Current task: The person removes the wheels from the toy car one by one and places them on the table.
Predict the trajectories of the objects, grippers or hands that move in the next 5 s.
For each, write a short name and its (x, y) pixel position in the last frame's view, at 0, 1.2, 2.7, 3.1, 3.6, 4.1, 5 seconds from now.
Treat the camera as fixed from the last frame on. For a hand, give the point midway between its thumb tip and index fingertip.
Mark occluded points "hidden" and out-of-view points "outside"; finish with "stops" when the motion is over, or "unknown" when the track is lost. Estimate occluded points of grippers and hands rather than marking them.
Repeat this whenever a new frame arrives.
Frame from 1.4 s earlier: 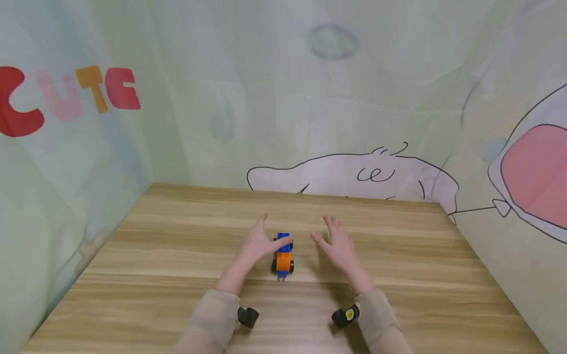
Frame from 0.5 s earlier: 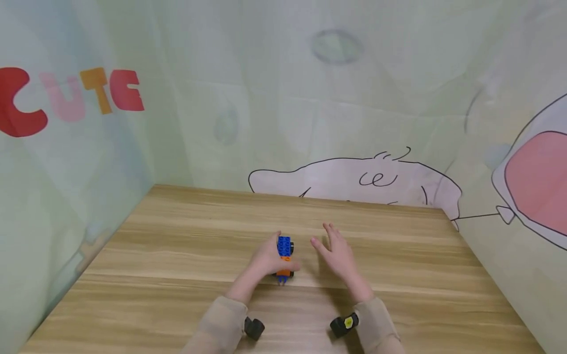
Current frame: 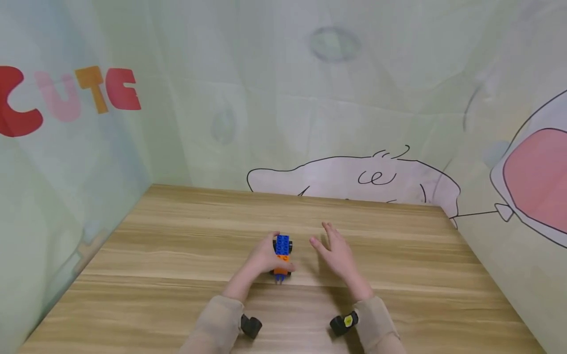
blue and orange toy car: (282, 256) (277, 252) (290, 227) (288, 229) (290, 235) (293, 241) (296, 246)
black toy wheel: (291, 246) (287, 241) (300, 211) (296, 213) (299, 220) (302, 227) (306, 233)
black toy wheel: (290, 271) (287, 265) (300, 241) (297, 242) (297, 249) (299, 256) (301, 262)
left hand: (278, 247) (271, 243) (280, 220) (279, 223) (281, 228) (284, 234) (288, 239)

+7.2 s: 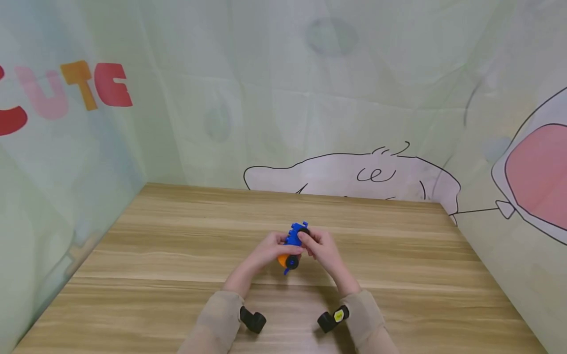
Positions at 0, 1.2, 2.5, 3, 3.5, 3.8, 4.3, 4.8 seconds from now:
blue and orange toy car: (292, 246) (293, 250) (289, 245) (287, 243) (285, 242) (284, 242) stops
black toy wheel: (292, 262) (292, 265) (289, 259) (287, 257) (285, 257) (284, 256) stops
left hand: (291, 246) (290, 251) (287, 244) (283, 242) (282, 242) (281, 241) stops

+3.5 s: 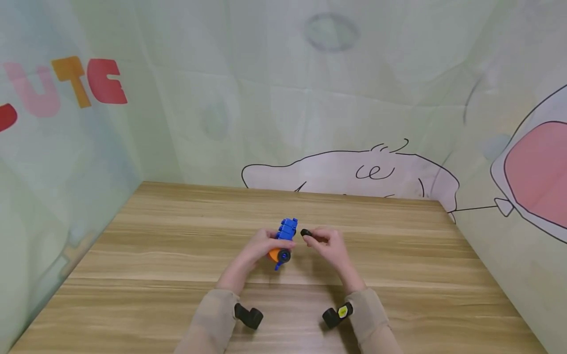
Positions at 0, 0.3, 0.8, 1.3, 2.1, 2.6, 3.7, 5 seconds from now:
blue and orange toy car: (283, 241) (282, 241) (280, 239) (279, 238) (278, 238) (278, 238) (274, 230) (278, 231)
black toy wheel: (307, 233) (305, 234) (304, 237) (300, 238) (298, 242) (297, 243) (297, 244) hidden
black toy wheel: (283, 256) (282, 255) (280, 253) (279, 253) (279, 253) (279, 252) (278, 245) (283, 245)
left hand: (281, 241) (279, 240) (277, 238) (277, 238) (276, 238) (275, 236) (272, 228) (275, 230)
right hand: (293, 236) (292, 236) (292, 238) (288, 240) (287, 242) (287, 244) (286, 233) (268, 249)

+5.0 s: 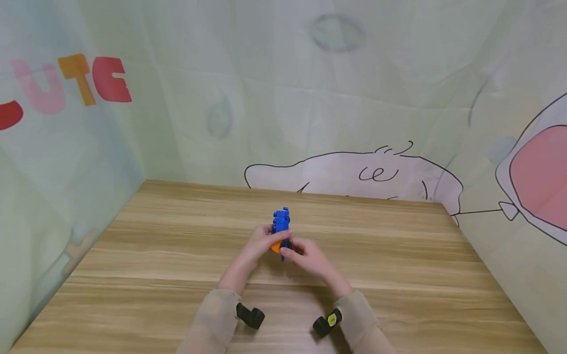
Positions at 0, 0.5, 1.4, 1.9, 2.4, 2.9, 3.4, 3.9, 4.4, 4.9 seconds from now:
black toy wheel: (286, 246) (287, 248) (289, 248) (290, 249) (289, 250) (289, 250) (296, 246) (304, 242) (310, 239) (316, 236)
right hand: (271, 250) (274, 253) (275, 253) (278, 253) (277, 254) (278, 255) (282, 253) (286, 244) (291, 239) (298, 236)

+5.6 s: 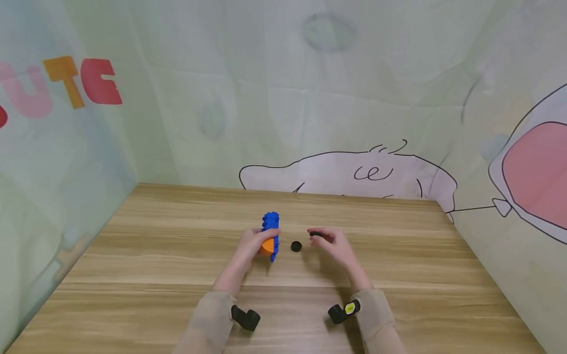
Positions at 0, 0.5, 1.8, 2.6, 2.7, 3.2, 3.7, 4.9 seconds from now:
blue and orange toy car: (270, 234) (270, 234) (270, 234) (269, 233) (270, 233) (275, 234) (280, 236) (288, 238)
black toy wheel: (315, 234) (314, 238) (309, 245) stops
left hand: (265, 231) (265, 230) (266, 230) (264, 229) (265, 229) (272, 231) (275, 236) (285, 241)
right hand: (300, 233) (301, 237) (295, 244) (298, 241) (299, 239) (300, 228) (295, 224) (280, 231)

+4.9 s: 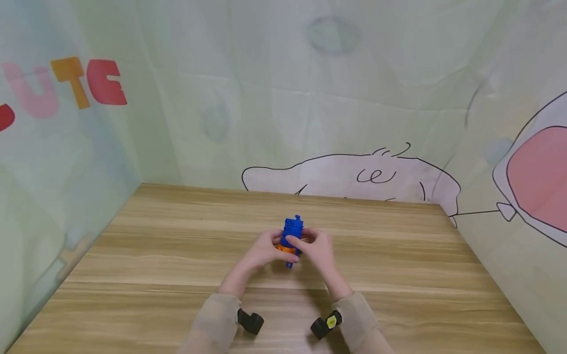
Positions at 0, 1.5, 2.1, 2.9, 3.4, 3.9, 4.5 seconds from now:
blue and orange toy car: (291, 240) (305, 229) (299, 226) (296, 227) (291, 230) (293, 242) (294, 254)
left hand: (287, 243) (282, 232) (285, 235) (282, 234) (276, 232) (279, 242) (279, 248)
right hand: (282, 233) (296, 222) (292, 221) (290, 225) (294, 225) (295, 233) (292, 248)

